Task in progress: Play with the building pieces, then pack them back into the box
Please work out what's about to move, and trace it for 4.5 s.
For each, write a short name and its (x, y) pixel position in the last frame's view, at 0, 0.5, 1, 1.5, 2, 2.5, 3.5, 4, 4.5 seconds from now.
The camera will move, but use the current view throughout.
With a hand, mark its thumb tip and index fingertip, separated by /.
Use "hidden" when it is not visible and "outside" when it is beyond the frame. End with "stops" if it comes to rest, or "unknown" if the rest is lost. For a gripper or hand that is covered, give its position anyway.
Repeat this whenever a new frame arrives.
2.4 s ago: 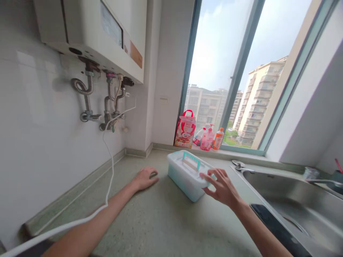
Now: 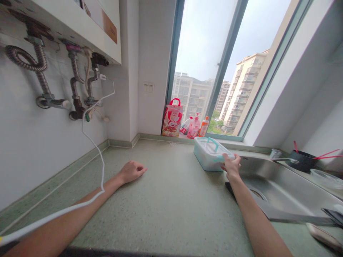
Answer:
translucent turquoise plastic box: hidden (190, 164) (157, 186) (159, 186) (159, 186) (159, 186) (155, 188) (155, 187) hidden
white lid with turquoise handle: hidden (194, 151) (158, 169) (160, 169) (160, 170) (160, 168) (156, 170) (156, 169) (170, 143)
left hand: (147, 169)/(140, 176) (147, 166)/(147, 168) (137, 154)/(143, 147) (138, 162)/(144, 151) (137, 161)/(143, 152) (134, 161)/(144, 154) (136, 162)/(130, 165) (136, 161)/(131, 164) unknown

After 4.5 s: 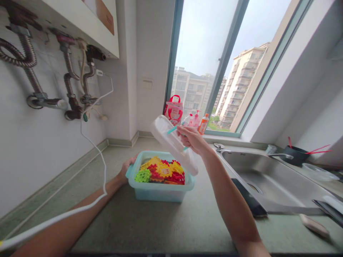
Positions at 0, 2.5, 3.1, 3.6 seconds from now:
white lid with turquoise handle: (175, 143) (206, 159) (209, 157) (209, 157)
right hand: (178, 127)/(180, 138) (199, 145)/(201, 145) (168, 158)/(163, 151) (160, 154)/(157, 152)

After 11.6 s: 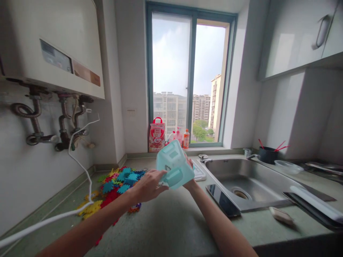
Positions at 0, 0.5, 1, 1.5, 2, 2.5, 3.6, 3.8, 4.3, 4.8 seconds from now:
translucent turquoise plastic box: (175, 165) (175, 169) (175, 170) (175, 171) (167, 170) (148, 168) (181, 178) (182, 176) (178, 176) (172, 169)
white lid with turquoise handle: (198, 171) (198, 171) (198, 171) (198, 171) (198, 171) (189, 170) hidden hidden hidden (176, 158)
left hand: (168, 188)/(170, 176) (164, 199)/(175, 191) (162, 198)/(176, 188) (151, 182)/(153, 185) (150, 201)/(154, 186) (141, 198)/(151, 195) (172, 201)/(172, 200) (170, 202)/(172, 200) (169, 200)/(172, 196) (168, 195)/(174, 191)

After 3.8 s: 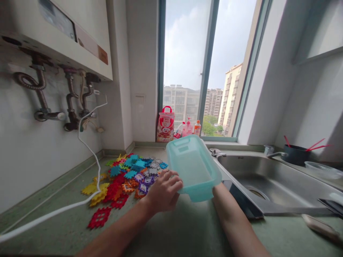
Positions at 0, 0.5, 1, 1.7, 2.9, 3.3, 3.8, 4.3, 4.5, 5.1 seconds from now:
translucent turquoise plastic box: (193, 167) (188, 167) (183, 158) (210, 136) (206, 161) stops
left hand: (178, 193)/(181, 191) (178, 191)/(181, 187) (176, 185)/(183, 182) (181, 191)/(190, 181) (176, 192)/(175, 181) (152, 194)/(157, 185) (152, 201)/(150, 197) (106, 232)/(112, 225) (94, 216)/(99, 207) (135, 171)/(134, 162)

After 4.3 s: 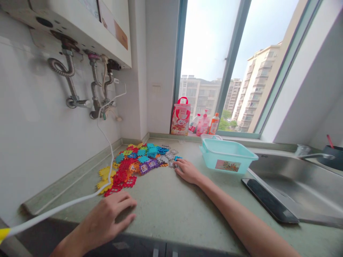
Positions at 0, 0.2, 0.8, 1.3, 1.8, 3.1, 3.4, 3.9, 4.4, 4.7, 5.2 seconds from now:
blue gear-edged building piece: hidden hidden hidden (155, 149) (175, 171) (180, 178) stops
turquoise gear-edged building piece: (120, 158) (120, 158) (120, 158) (120, 158) (120, 158) (120, 158) (120, 158) (120, 158) (124, 152) (127, 148) (175, 164)
left hand: (134, 211)/(138, 205) (121, 195)/(124, 188) (155, 160)/(153, 150) (156, 156)/(157, 147) (177, 177)/(176, 164) (175, 182)/(174, 183) (174, 182)/(174, 183) (157, 153)/(154, 153) (130, 159)/(124, 154) (133, 154)/(127, 149) (178, 175)/(178, 164)
right hand: (176, 169)/(173, 163) (176, 170)/(172, 159) (176, 170)/(174, 161) (175, 170)/(174, 161) (183, 168)/(177, 160) (181, 172)/(184, 177) (181, 174)/(183, 178) (179, 175)/(181, 178) (179, 175)/(181, 178) (179, 175)/(180, 177) (177, 165)/(174, 164)

